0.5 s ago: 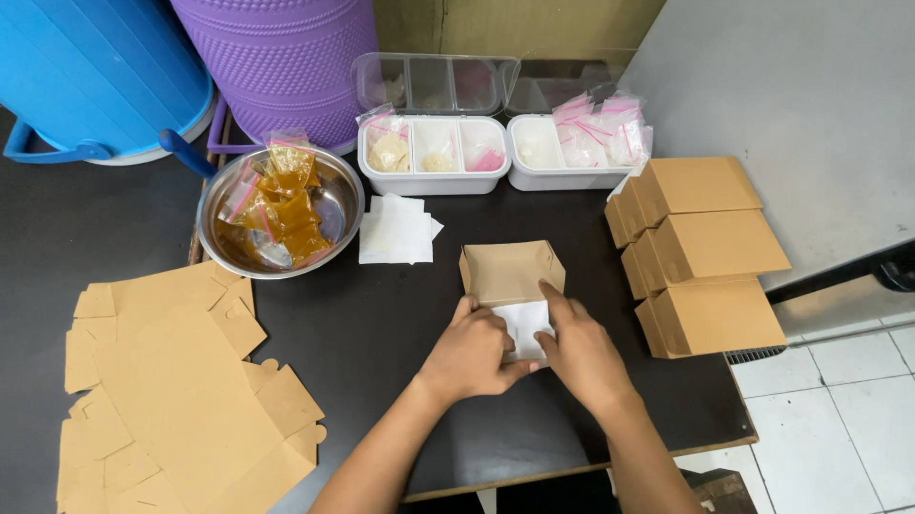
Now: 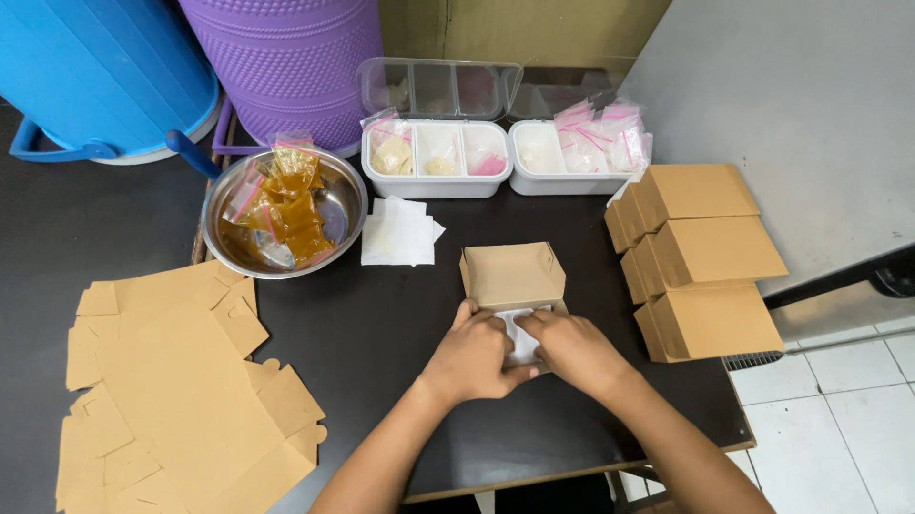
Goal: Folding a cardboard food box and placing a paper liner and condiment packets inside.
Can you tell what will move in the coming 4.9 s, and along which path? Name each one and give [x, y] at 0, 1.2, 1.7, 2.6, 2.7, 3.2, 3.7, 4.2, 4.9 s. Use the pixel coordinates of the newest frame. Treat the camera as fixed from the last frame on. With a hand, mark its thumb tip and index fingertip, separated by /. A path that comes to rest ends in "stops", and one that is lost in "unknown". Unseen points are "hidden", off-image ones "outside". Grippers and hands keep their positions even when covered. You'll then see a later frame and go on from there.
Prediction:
left hand: [536, 372]/[504, 362] [523, 373]/[508, 336] [503, 372]/[504, 363] [479, 366]/[492, 371] [485, 365]/[498, 365] [513, 365]/[494, 371] [512, 371]/[500, 362] [510, 317]/[509, 304] [487, 324]/[496, 303]
right hand: [542, 352]/[522, 329] [527, 357]/[512, 332] [522, 383]/[529, 360] [525, 370]/[529, 370] [517, 378]/[522, 364] [542, 325]/[541, 312] [538, 308]/[541, 312] [552, 328]/[559, 304] [536, 325]/[527, 291]

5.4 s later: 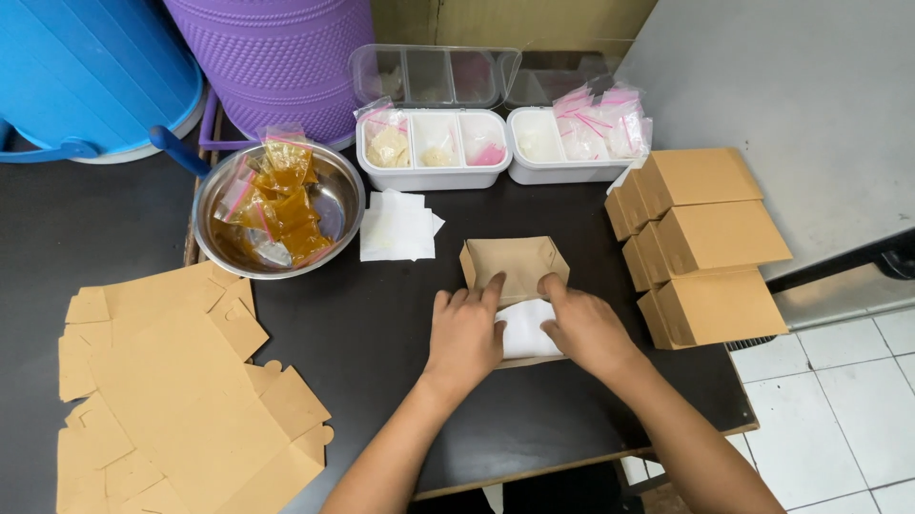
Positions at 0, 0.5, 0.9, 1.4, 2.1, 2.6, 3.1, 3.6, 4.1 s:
small zip packet of beige seasoning: [385, 134] [385, 134] [385, 134] [385, 134] [385, 134] [381, 137] [409, 129] [528, 275] [540, 286]
left hand: [497, 324]/[499, 276] [548, 383]/[523, 329] [530, 390]/[513, 338] [533, 392]/[518, 335] [436, 222]/[429, 205] [365, 132]/[351, 133] [394, 124]/[392, 121] [515, 254]/[512, 250] [527, 281]/[525, 278]
right hand: [550, 327]/[543, 296] [542, 356]/[528, 323] [540, 362]/[530, 328] [539, 352]/[526, 332] [454, 198]/[458, 215] [384, 123]/[395, 112] [403, 128]/[410, 115] [517, 256]/[517, 251] [547, 280]/[548, 276]

